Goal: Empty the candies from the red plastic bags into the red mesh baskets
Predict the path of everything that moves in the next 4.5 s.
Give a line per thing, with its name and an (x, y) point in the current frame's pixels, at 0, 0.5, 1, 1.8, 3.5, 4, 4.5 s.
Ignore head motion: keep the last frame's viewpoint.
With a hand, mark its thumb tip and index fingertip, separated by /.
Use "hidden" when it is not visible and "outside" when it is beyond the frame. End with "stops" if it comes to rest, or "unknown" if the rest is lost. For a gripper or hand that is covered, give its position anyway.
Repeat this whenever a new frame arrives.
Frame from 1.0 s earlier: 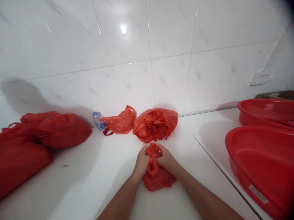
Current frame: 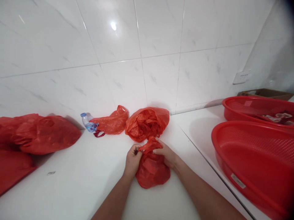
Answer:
red plastic bag: (153, 166) (155, 169) (155, 169) (158, 168) (103, 188) (44, 206) (44, 206)
left hand: (143, 150)/(143, 149) (143, 155)/(143, 154) (144, 152)/(145, 151) (150, 155)/(151, 154) (81, 203)/(91, 185) (99, 173)/(100, 161) (136, 140)/(138, 131)
right hand: (154, 151)/(152, 142) (155, 152)/(153, 145) (154, 152)/(154, 149) (159, 148)/(156, 145) (160, 144)/(160, 147) stops

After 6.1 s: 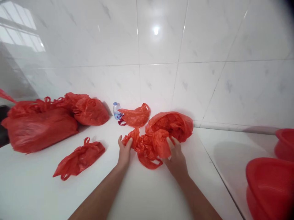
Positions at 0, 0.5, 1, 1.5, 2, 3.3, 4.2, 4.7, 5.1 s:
red plastic bag: (161, 143) (163, 149) (188, 156) (174, 164) (166, 155) (175, 161) (173, 170) (172, 175) (178, 172)
red plastic bag: (147, 152) (149, 142) (148, 133) (143, 139) stops
red plastic bag: hidden (137, 139) (132, 131) (128, 133) stops
right hand: (164, 153)/(168, 139) (172, 155)/(171, 154) (204, 155)/(197, 156) (187, 155)/(186, 162) (183, 161)/(182, 160) (182, 158)/(177, 155) unknown

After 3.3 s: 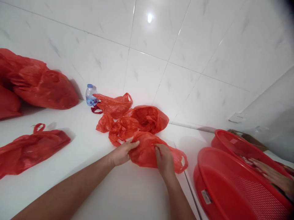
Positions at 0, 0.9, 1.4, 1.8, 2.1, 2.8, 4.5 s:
red plastic bag: (152, 152) (149, 159) (147, 163) (153, 161) (150, 161) (149, 158) (153, 163)
red wrapped candies: hidden hidden hidden hidden hidden (215, 196) (210, 176)

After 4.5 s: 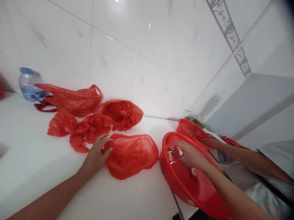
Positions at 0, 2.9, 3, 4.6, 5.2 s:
red wrapped candies: (175, 153) (129, 150) stops
right hand: (179, 156)/(177, 152) (173, 174)/(169, 170) (176, 164)/(172, 160) (179, 153)/(182, 153) (149, 170)/(150, 161)

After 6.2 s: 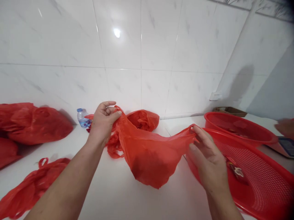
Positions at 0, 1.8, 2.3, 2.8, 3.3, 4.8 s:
red plastic bag: (153, 156) (146, 153) (143, 159) (147, 159) (147, 160) (151, 162)

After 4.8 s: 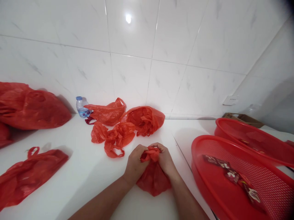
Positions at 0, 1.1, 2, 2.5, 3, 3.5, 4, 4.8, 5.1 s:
red plastic bag: (153, 174) (159, 176) (48, 177) (30, 178) stops
red plastic bag: (119, 138) (119, 138) (119, 138) (119, 138) (119, 138) (124, 137) (124, 142) (135, 144) (141, 144)
left hand: (150, 157)/(150, 155) (165, 190)/(164, 160) (54, 195)/(61, 173) (88, 155)/(91, 144) (102, 132)/(101, 128) (110, 134)/(108, 134) (95, 134)/(92, 129) (121, 157)/(120, 152) (111, 152)/(112, 150)
right hand: (151, 153)/(150, 148) (162, 143)/(159, 144) (158, 147)/(157, 147) (158, 147)/(156, 148) (158, 146)/(156, 147) (139, 154)/(140, 140) (123, 159)/(126, 148) (151, 144)/(150, 143) (163, 140)/(165, 143)

